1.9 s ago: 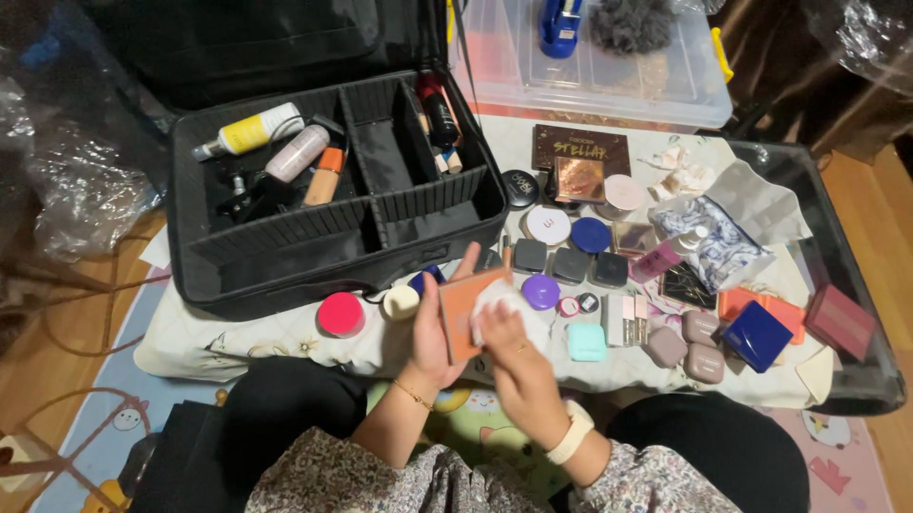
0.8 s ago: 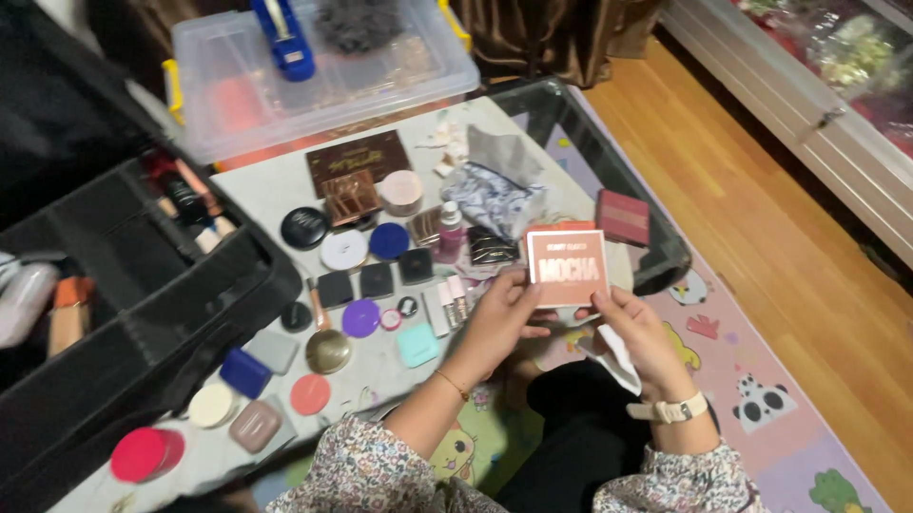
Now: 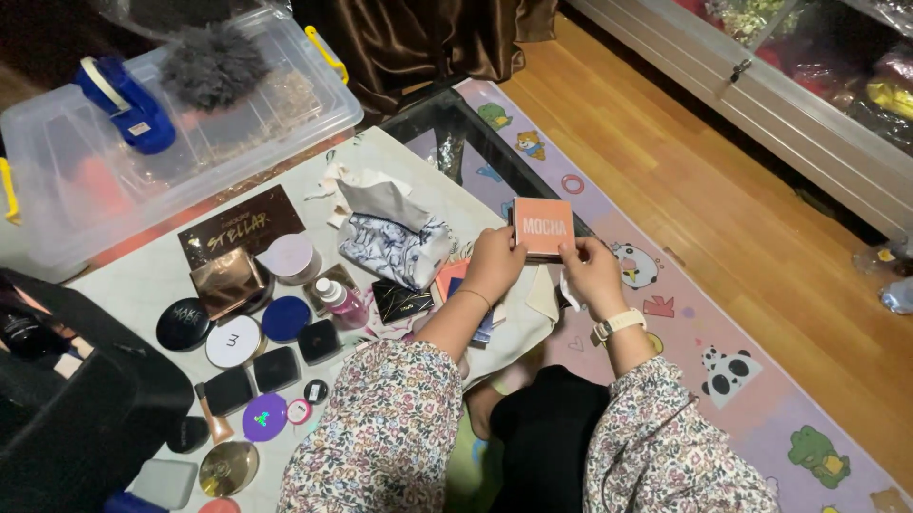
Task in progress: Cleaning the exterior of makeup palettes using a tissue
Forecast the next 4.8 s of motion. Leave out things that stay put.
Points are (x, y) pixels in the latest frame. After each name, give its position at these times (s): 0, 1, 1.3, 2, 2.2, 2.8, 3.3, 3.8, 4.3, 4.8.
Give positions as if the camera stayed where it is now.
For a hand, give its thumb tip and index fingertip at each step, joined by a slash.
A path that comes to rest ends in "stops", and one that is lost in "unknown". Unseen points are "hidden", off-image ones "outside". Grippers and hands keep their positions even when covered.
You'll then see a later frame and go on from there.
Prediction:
peach Mocha makeup palette: (544, 227) (847, 304) stops
white tissue: (569, 289) (589, 278) (534, 317) (494, 318) (498, 315) (462, 269) (482, 271) (465, 258) (541, 263) (614, 269)
metal mixing palette with thumb hole: hidden hidden hidden hidden hidden hidden (513, 164) (550, 225) (522, 316) (479, 285)
left hand: (525, 247)/(513, 234) (563, 301)/(557, 258) (512, 326)/(502, 299) (480, 312)/(475, 295) (493, 315)/(489, 303) (437, 253)/(434, 244) (461, 262)/(462, 247) (448, 258)/(463, 237) (494, 288)/(504, 292) (457, 288)/(460, 279)
right hand: (558, 249)/(568, 248) (598, 258)/(623, 232) (526, 313)/(544, 258) (511, 319)/(512, 300) (513, 316)/(508, 301) (530, 203)/(525, 194) (521, 211)/(530, 205) (590, 241)/(591, 255) (566, 303)/(557, 279) (607, 286)/(613, 268)

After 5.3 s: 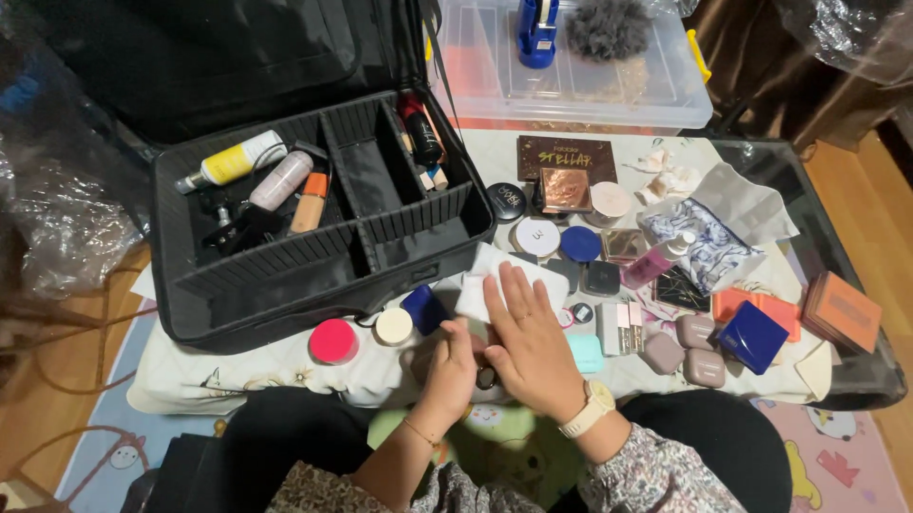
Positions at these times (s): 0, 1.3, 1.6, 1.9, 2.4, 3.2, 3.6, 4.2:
white tissue: (511, 281) (491, 326) (500, 310) (508, 293) (482, 347) (502, 306) (490, 315) (502, 285)
metal mixing palette with thumb hole: (485, 342) (487, 310) (488, 334) (481, 338) (473, 316) (473, 341) (472, 323) (473, 337)
left hand: (451, 323)/(480, 329) (405, 313)/(446, 295) (431, 323)/(466, 332) (436, 323)/(462, 312) (390, 310)/(439, 289) (444, 314)/(471, 305) (429, 305)/(438, 292) (427, 303)/(444, 296)
right hand: (480, 344)/(487, 277) (447, 402)/(454, 327) (462, 365)/(470, 300) (464, 353)/(484, 285) (435, 414)/(439, 348) (469, 366)/(477, 303) (459, 372)/(462, 308) (475, 334)/(479, 274)

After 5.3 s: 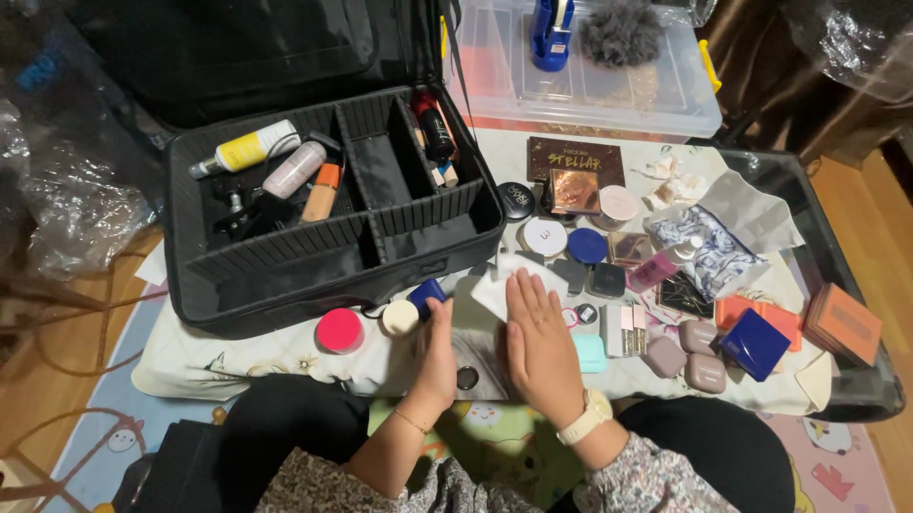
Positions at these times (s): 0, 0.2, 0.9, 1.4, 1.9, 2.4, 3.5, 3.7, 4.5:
white tissue: (518, 284) (500, 304) (510, 284) (501, 357) (502, 332) (490, 308) (472, 356) (493, 310) (450, 360)
metal mixing palette with thumb hole: (481, 335) (474, 331) (481, 329) (440, 288) (464, 309) (471, 357) (481, 333) (467, 371) (462, 327)
left hand: (429, 303)/(468, 296) (439, 303)/(460, 293) (444, 299)/(465, 290) (379, 279)/(394, 269) (466, 306)/(430, 269) (415, 279)/(469, 260) (397, 306)/(444, 296) stops
right hand: (510, 325)/(506, 276) (507, 349)/(503, 300) (511, 324)/(509, 276) (523, 365)/(523, 332) (506, 374)/(502, 340) (461, 366)/(460, 303) (438, 429)/(439, 357) (466, 357)/(471, 303) (423, 428)/(424, 356)

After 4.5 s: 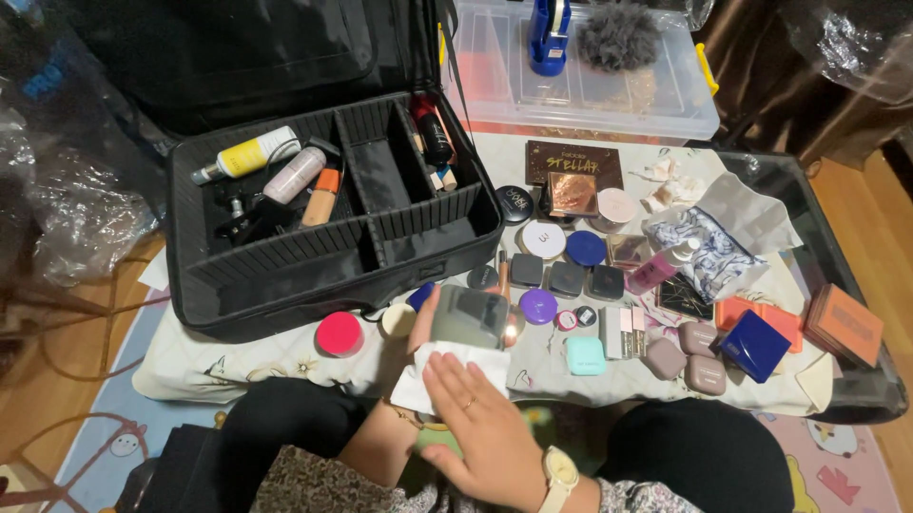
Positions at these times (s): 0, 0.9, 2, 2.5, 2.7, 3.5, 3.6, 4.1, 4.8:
white tissue: (451, 373) (494, 306) (456, 394) (469, 388) (484, 379) (472, 368) (467, 370) (478, 356) (501, 304)
metal mixing palette with thumb hole: (464, 336) (461, 363) (449, 343) (453, 338) (463, 329) (433, 314) (432, 317) (416, 311) (474, 357)
left hand: (394, 317)/(442, 311) (425, 292)/(485, 288) (411, 288)/(469, 281) (410, 294)/(476, 290) (418, 295)/(475, 289) (389, 287)/(450, 268) (388, 290)/(450, 270) (367, 285)/(432, 256) (455, 323)/(507, 319)
right hand: (424, 442)/(425, 369) (477, 354)/(484, 293) (437, 461)/(428, 401) (465, 424)/(445, 392) (482, 405)/(470, 378) (471, 405)/(448, 370) (465, 409)/(445, 374) (493, 386)/(460, 352) (516, 345)/(510, 292)

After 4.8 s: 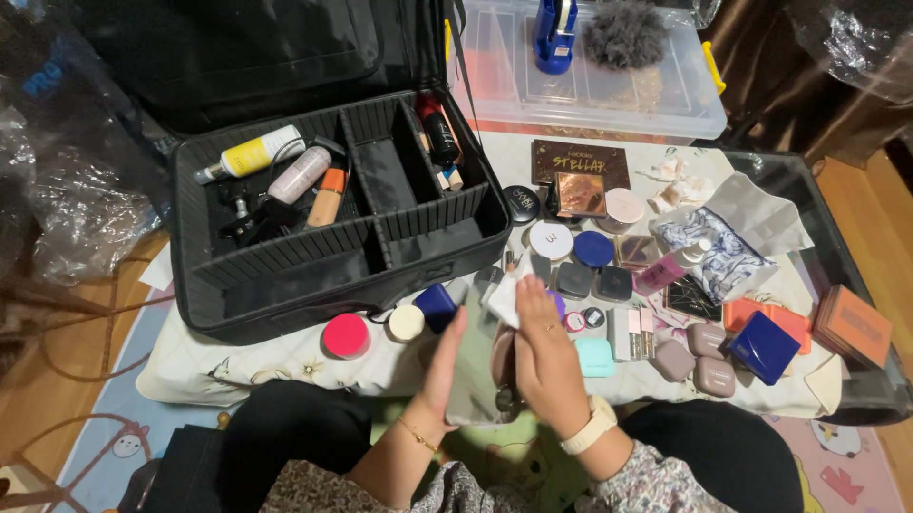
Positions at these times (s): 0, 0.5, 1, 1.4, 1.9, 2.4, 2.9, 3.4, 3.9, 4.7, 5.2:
white tissue: (509, 295) (509, 303) (523, 319) (511, 323) (517, 307) (517, 302) (512, 311) (541, 271) (491, 327) (524, 299) (519, 303)
metal mixing palette with thumb hole: (482, 348) (476, 346) (479, 358) (474, 362) (486, 370) (485, 366) (481, 359) (494, 345) (461, 352) (487, 364) (484, 364)
left hand: (463, 315)/(514, 311) (456, 306)/(506, 299) (474, 323)/(508, 317) (454, 306)/(499, 318) (474, 318)/(499, 329) (481, 324)/(503, 316) (473, 311)/(485, 339) (462, 302)/(524, 309) (456, 303)/(499, 316) (477, 328)/(479, 326) (459, 307)/(489, 321)
right hand: (524, 336)/(518, 283) (524, 345)/(518, 292) (498, 370)/(485, 315) (495, 376)/(477, 320) (506, 356)/(489, 304) (510, 350)/(496, 296) (501, 366)/(480, 314) (549, 325)/(542, 280) (465, 374)/(466, 317) (518, 349)/(497, 297) (509, 348)/(491, 299)

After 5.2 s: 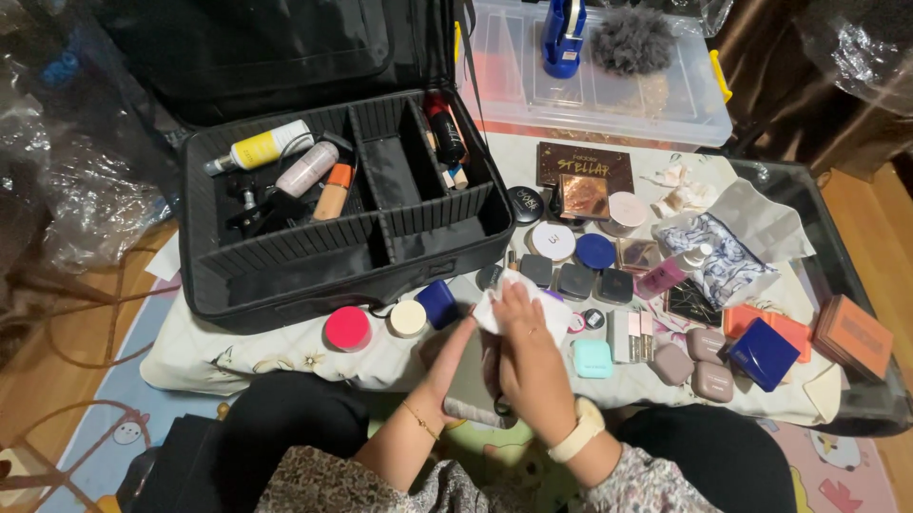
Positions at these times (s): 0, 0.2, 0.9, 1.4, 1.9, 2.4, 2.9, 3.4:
white tissue: (519, 304) (465, 369) (463, 380) (472, 370) (524, 286) (511, 299) (512, 306) (517, 298)
metal mixing palette with thumb hole: (484, 363) (481, 331) (471, 324) (451, 313) (485, 345) (479, 347) (478, 360) (479, 359)
left hand: (460, 307)/(490, 321) (448, 290)/(508, 291) (425, 284)/(484, 272) (410, 282)/(467, 267) (432, 299)/(483, 297) (453, 314)/(496, 308) (475, 328)/(509, 321) (476, 323)/(508, 325)
right hand: (509, 348)/(492, 299) (464, 412)/(437, 369) (453, 422)/(430, 378) (480, 406)/(461, 370) (530, 321)/(517, 285) (517, 344)/(505, 302) (506, 354)/(487, 303) (503, 340)/(484, 294)

